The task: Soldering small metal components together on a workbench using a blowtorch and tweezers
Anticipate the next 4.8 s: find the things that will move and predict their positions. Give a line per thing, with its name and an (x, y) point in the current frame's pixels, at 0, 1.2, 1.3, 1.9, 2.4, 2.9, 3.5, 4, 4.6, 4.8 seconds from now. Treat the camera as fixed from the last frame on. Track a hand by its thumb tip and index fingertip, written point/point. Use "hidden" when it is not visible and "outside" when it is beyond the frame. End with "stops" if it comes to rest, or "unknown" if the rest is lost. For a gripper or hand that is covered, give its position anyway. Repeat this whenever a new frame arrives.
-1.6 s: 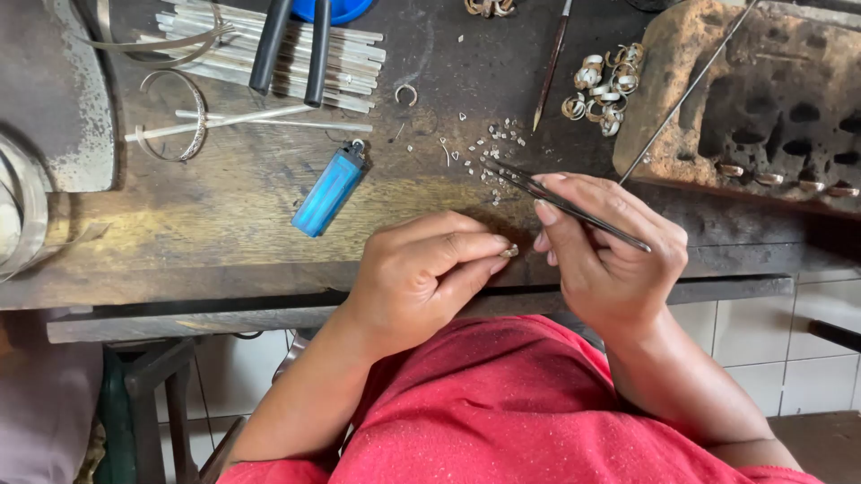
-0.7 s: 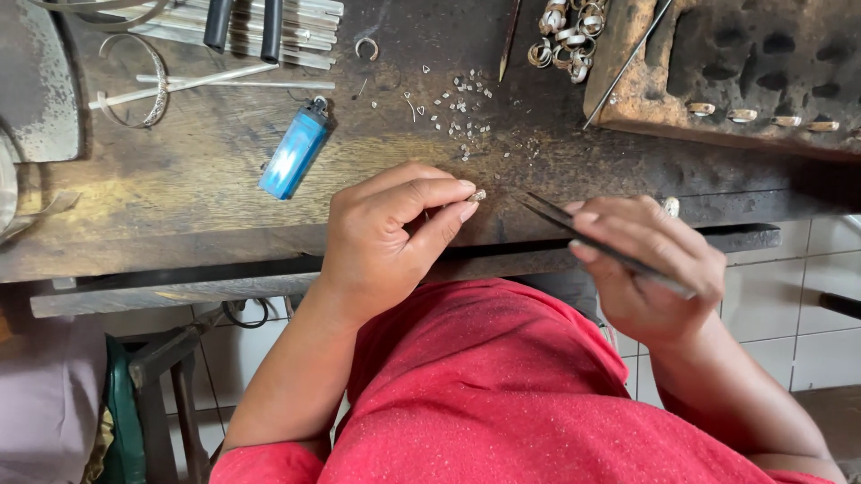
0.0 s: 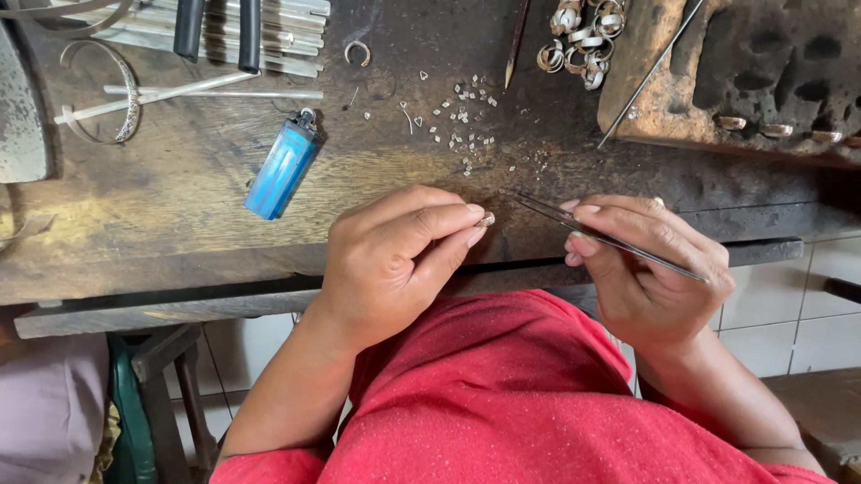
metal tweezers: (608, 238) (524, 184) (521, 180) (546, 257) (640, 232) (619, 249) (629, 231) (642, 238) (625, 238) (624, 239)
small silver ring: (486, 219) (479, 261) (480, 262) (478, 254) (485, 227) (486, 225) (490, 223) (492, 215) stops
left hand: (481, 226)/(481, 216) (473, 267)/(473, 257) (473, 267)/(477, 259) (476, 259)/(477, 251) (480, 231)/(479, 225) (482, 229)/(481, 223) (483, 229)/(484, 219) (488, 220)/(488, 210) stops
right hand: (578, 223)/(584, 216) (495, 170)/(490, 161) (492, 170)/(491, 157) (549, 246)/(527, 240) (608, 220)/(616, 211) (584, 229)/(589, 226) (596, 223)/(599, 212) (604, 235)/(615, 222) (594, 238)/(602, 228) (594, 238)/(599, 225)

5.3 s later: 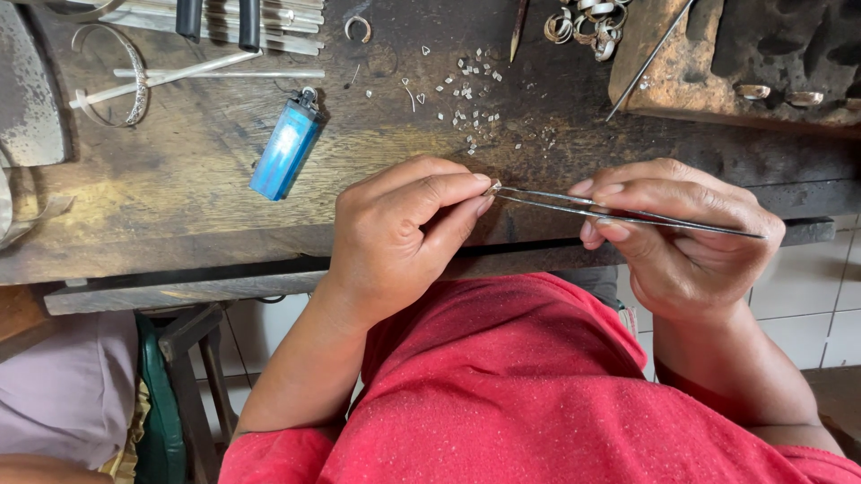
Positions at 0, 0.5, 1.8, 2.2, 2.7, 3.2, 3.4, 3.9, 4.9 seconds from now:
metal tweezers: (630, 215) (627, 220) (695, 225) (854, 300) outside outside outside outside outside
small silver ring: (494, 186) (493, 187) (492, 198) (556, 245) (783, 247) (846, 243) outside outside outside
left hand: (488, 194)/(487, 184) (486, 194)/(486, 184) (488, 205)/(488, 196) (578, 258)/(584, 252) (832, 267)/(847, 258) outside outside outside outside
right hand: (596, 215)/(602, 197) (590, 217)/(599, 203) (674, 237)/(647, 196) (824, 289)/(733, 263) outside outside outside outside outside

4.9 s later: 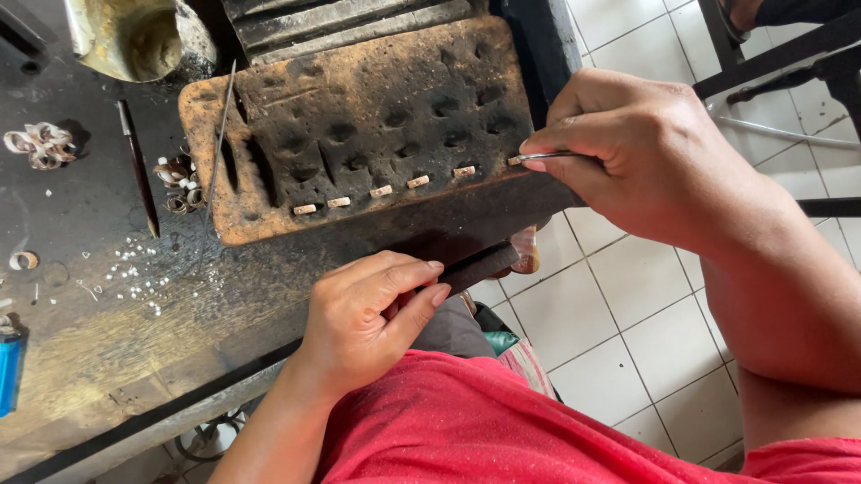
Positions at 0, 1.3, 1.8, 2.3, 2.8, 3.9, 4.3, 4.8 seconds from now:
metal tweezers: (552, 156) (545, 151) (546, 146) (525, 259) hidden (316, 290) stops
blue lighter: (8, 371) (8, 371) (8, 371) (8, 371) (8, 371) (8, 371) (8, 371) (9, 352)
left hand: (443, 287)/(439, 272) (442, 291)/(439, 278) (442, 291)/(439, 278) (409, 317)/(410, 306) (234, 397)/(199, 471) outside outside (12, 397)/outside
right hand: (531, 157)/(523, 152) (533, 155)/(528, 150) (537, 154)/(535, 148) (501, 266)/(487, 235) (293, 343)/(269, 313) outside outside outside

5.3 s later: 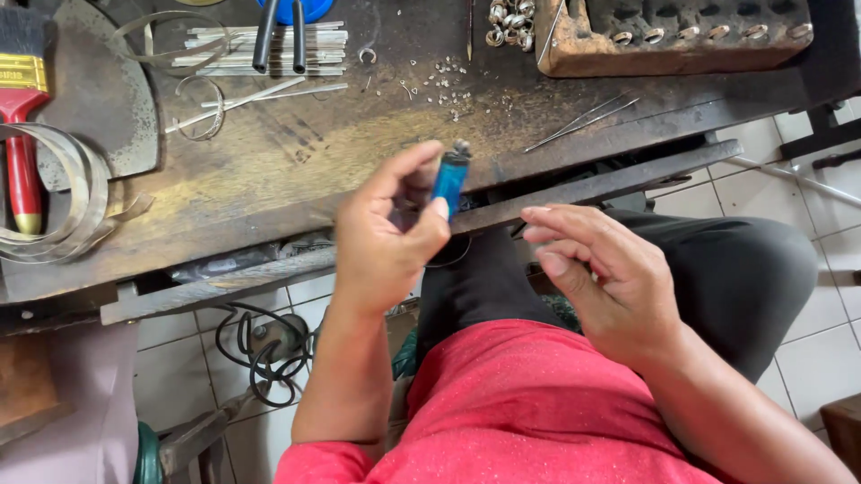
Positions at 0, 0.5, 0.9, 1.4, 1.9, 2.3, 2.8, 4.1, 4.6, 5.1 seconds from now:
blue lighter: (448, 184) (510, 232) (521, 225) (488, 206) (510, 209) (526, 196) (692, 197) (653, 87) (669, 84) (706, 59)
curved-neck brass blowtorch: hidden hidden hidden (658, 164) (750, 177) outside (739, 165) (726, 184) stops
left hand: (440, 204)/(435, 147) (542, 229)/(535, 197) (557, 220)/(547, 187) (523, 205)/(508, 175) (544, 202)/(530, 175) (554, 200)/(543, 175) (758, 210)/(760, 191) (638, 47)/(682, 75) (642, 44)/(702, 64) outside/(739, 65)
right hand: (546, 257)/(533, 222) (783, 173)/(772, 162) (727, 123)/(701, 133) (641, 180)/(648, 178) (679, 184)/(683, 180) outside (724, 253)/(710, 249) (701, 242)/(695, 257) (702, 243)/(697, 255) (700, 241)/(697, 237)

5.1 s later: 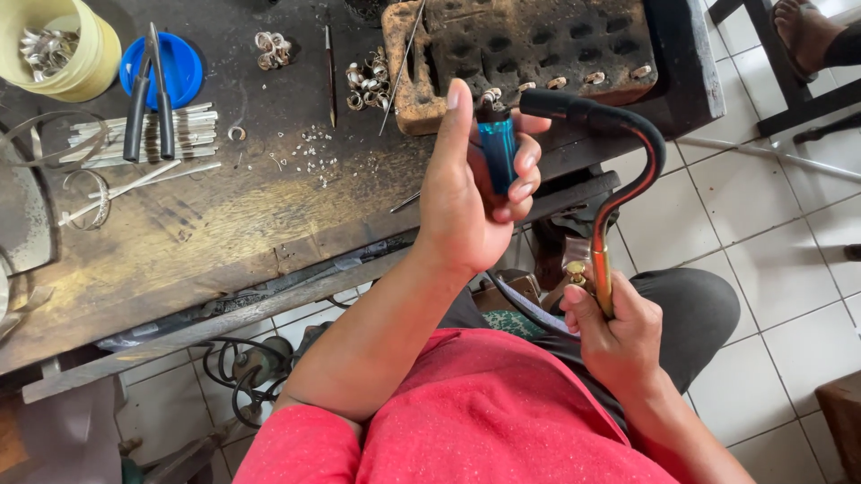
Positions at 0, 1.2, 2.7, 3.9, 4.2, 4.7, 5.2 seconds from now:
blue lighter: (496, 145) (263, 213) (258, 208) stops
curved-neck brass blowtorch: (599, 229) (711, 167) (680, 167) (708, 183) (684, 190) (680, 186) (694, 189)
thin metal soldering rod: (402, 65) (402, 65) (402, 65) (230, 252) (351, 218) (363, 203) (421, 163)
left hand: (457, 86)/(538, 144) (265, 226)/(252, 186) (383, 178)/(366, 160) (218, 247)/(219, 261) (281, 221)/(281, 244) (369, 185)/(352, 170) (411, 161)/(419, 142)
right hand: (574, 288)/(576, 281) (658, 205)/(663, 194) (655, 237)/(676, 244) (676, 244)/(695, 252) (667, 260)/(695, 263) (663, 253)/(686, 252) (671, 251)/(689, 252)

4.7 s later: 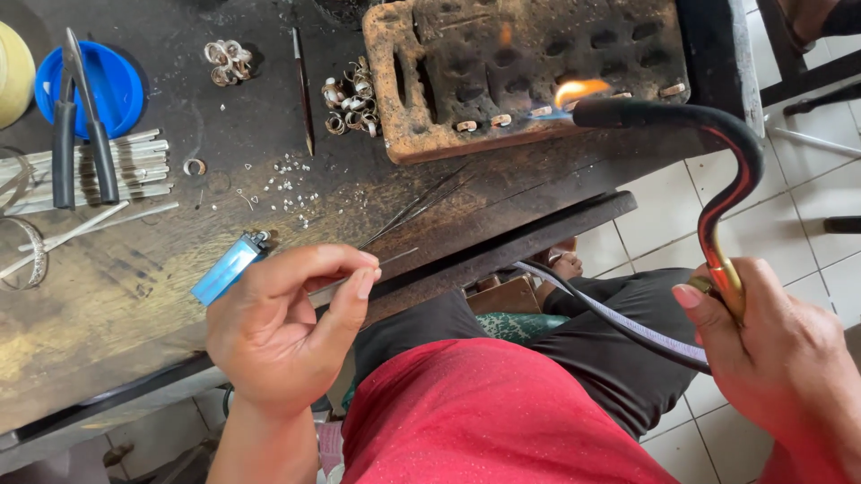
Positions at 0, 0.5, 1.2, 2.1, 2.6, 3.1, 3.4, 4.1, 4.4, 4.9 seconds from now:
curved-neck brass blowtorch: (709, 222) (726, 227) (724, 236) (718, 241) (710, 246) (725, 241) (711, 236) (739, 229) (706, 229) (718, 233)
thin metal soldering rod: (357, 274) (424, 221) (436, 205) stops
left hand: (364, 268)/(344, 256) (416, 242)/(425, 219) (433, 224)/(437, 203) (435, 226)/(436, 205) (436, 224)/(437, 206) (437, 221)/(439, 207) (435, 221)/(437, 205) stops
right hand: (689, 298)/(713, 294) (700, 299)/(717, 295) (698, 303)/(712, 294) (705, 312)/(710, 305) (693, 315)/(724, 329) (702, 311)/(723, 318) (693, 311)/(714, 315) (718, 308)/(711, 293) (696, 311)/(722, 326) (705, 305)/(715, 300)

